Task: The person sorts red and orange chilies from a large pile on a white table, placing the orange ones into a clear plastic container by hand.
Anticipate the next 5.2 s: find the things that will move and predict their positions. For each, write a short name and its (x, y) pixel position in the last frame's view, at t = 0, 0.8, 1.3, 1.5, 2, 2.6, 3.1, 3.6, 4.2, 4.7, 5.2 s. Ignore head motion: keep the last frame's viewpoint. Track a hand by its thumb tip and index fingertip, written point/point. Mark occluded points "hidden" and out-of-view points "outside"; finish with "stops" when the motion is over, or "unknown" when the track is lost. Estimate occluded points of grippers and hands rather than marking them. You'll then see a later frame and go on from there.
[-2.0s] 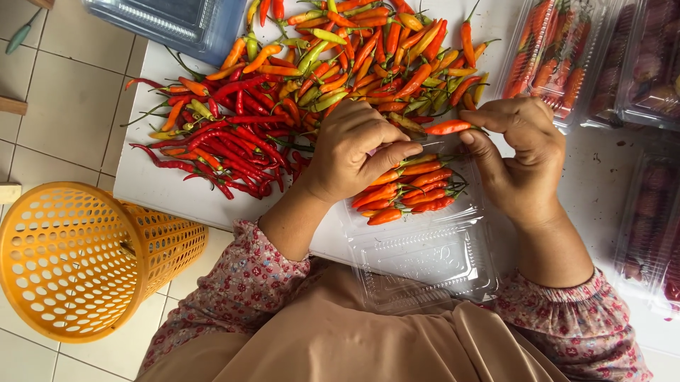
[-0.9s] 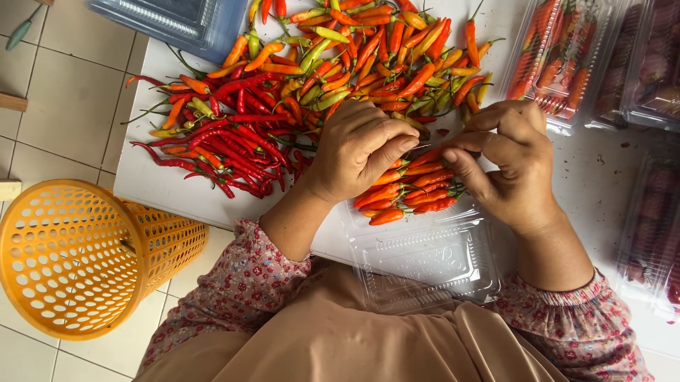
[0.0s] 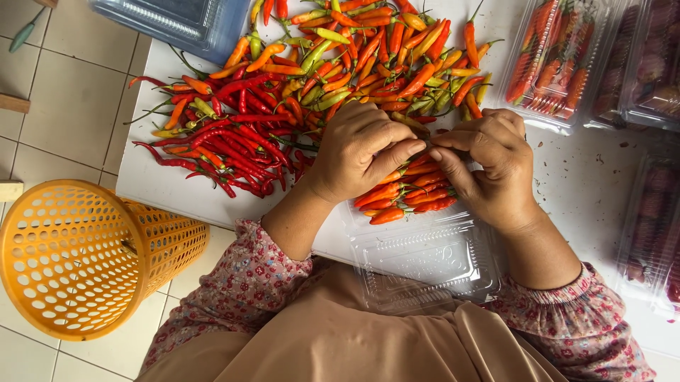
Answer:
curved red chili with green stem: hidden hidden hidden hidden hidden (390, 88) (369, 73) (365, 82) (428, 124) (425, 152) (426, 137)
left hand: (422, 140)/(410, 140) (424, 137)/(419, 108) (424, 139)/(430, 95) (420, 134)/(417, 94) (356, 77)/(361, 72) (381, 102)/(375, 94) (358, 80)/(345, 53) (355, 78)/(341, 51) (408, 138)/(415, 129) (430, 161)/(424, 149) (419, 142)/(415, 140)
right hand: (431, 150)/(437, 143) (443, 148)/(449, 148) (446, 146)/(448, 149) (445, 145)/(449, 149) (444, 145)/(448, 149) (440, 144)/(446, 148) (440, 143)/(447, 148) (440, 143)/(446, 148) (426, 159)/(459, 101) (435, 157)/(440, 150) (429, 177)/(436, 146)

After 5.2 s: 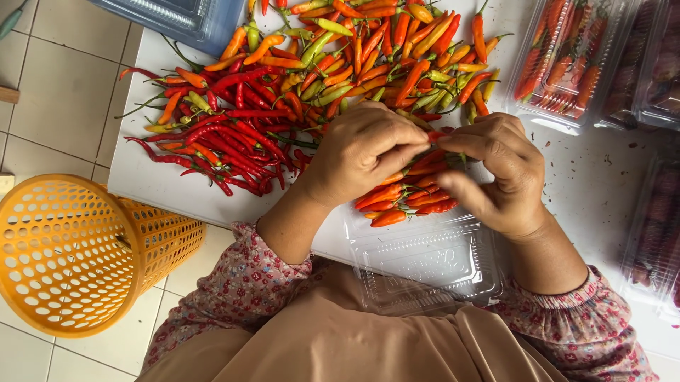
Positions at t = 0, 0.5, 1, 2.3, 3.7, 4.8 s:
curved red chili with green stem: (433, 137) (425, 147) (423, 153) (457, 128) (434, 144) (438, 145)
left hand: (426, 142)/(422, 140) (428, 154)/(433, 139) (422, 149)/(425, 150) (433, 145)/(413, 145) (441, 164)/(433, 129) (439, 158)/(424, 139)
right hand: (436, 178)/(444, 146) (441, 153)/(442, 145) (430, 162)/(436, 155) (465, 138)/(464, 115) (442, 148)/(447, 133) (443, 153)/(453, 142)

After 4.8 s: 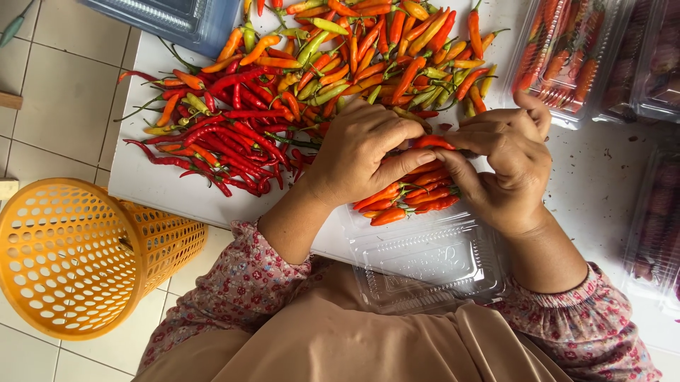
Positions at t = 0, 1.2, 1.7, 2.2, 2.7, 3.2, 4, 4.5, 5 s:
curved red chili with green stem: (432, 142) (426, 127) (431, 140) (450, 129) (424, 139) (397, 163) hidden hidden hidden
left hand: (434, 155)/(419, 137) (418, 135)/(407, 132) (426, 143)/(409, 143) (430, 148)/(412, 133) (422, 143)/(419, 134) (419, 148)/(421, 151) (426, 144)/(406, 148) (425, 143)/(411, 143) (425, 144)/(411, 139)
right hand: (438, 151)/(448, 139) (503, 122)/(495, 124) (442, 154)/(461, 119) (475, 135)/(476, 127) (483, 156)/(465, 147) (432, 179)/(445, 189) (392, 202)/(385, 194) (402, 192)/(390, 199) (487, 129)/(480, 132)

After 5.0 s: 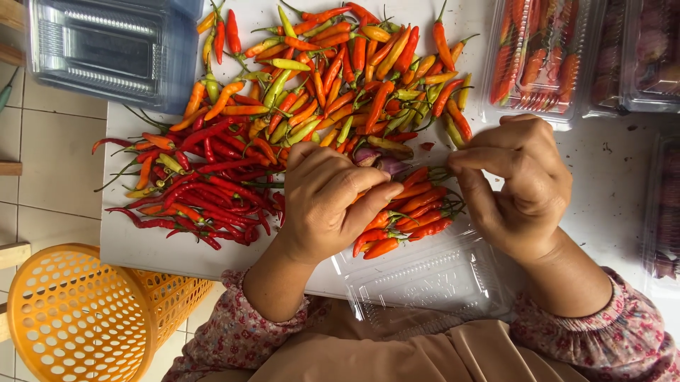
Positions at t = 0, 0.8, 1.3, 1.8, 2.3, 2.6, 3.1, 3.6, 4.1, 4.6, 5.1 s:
small orange chili: hidden hidden hidden (427, 134) (410, 183) (405, 181) (416, 175) (415, 189) (414, 191) (411, 194) (414, 205)
left hand: (400, 185)/(385, 180) (340, 140)/(347, 127) (370, 152)/(373, 133) (382, 158)/(377, 131) (399, 179)/(404, 172) (396, 184)/(398, 170) (399, 184)/(397, 185) (413, 193)/(404, 181) (416, 197)/(404, 184) (419, 201)/(398, 191) (412, 207)/(394, 205)
right hand: (464, 157)/(458, 162) (425, 161)/(429, 117) (410, 185)/(412, 120) (454, 147)/(464, 158) (405, 210)/(410, 164) (425, 191)/(422, 185) (428, 187)/(439, 181) (417, 198)/(414, 185) (425, 195)/(415, 176) (420, 197)/(407, 181) (427, 204)/(412, 192)

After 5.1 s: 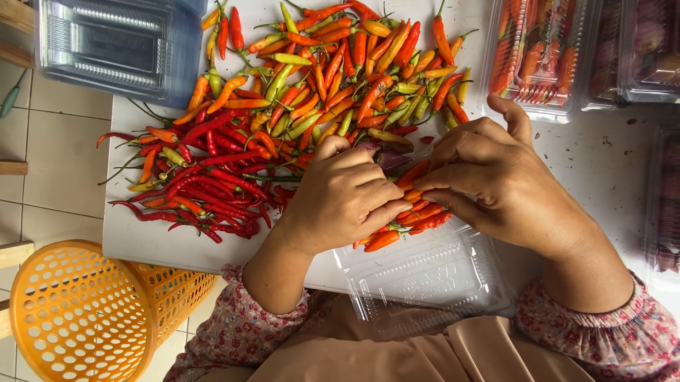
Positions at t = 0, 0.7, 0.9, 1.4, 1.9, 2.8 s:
left hand: (410, 198)/(393, 197) (404, 188)/(400, 187) (404, 181)/(402, 180) (403, 184)/(404, 176) (397, 154)/(405, 155) (391, 140)/(393, 148)
right hand: (425, 195)/(410, 184) (427, 198)/(415, 189) (442, 163)/(425, 158) (427, 181)/(423, 166) (431, 182)/(424, 162) (435, 161)/(420, 139)

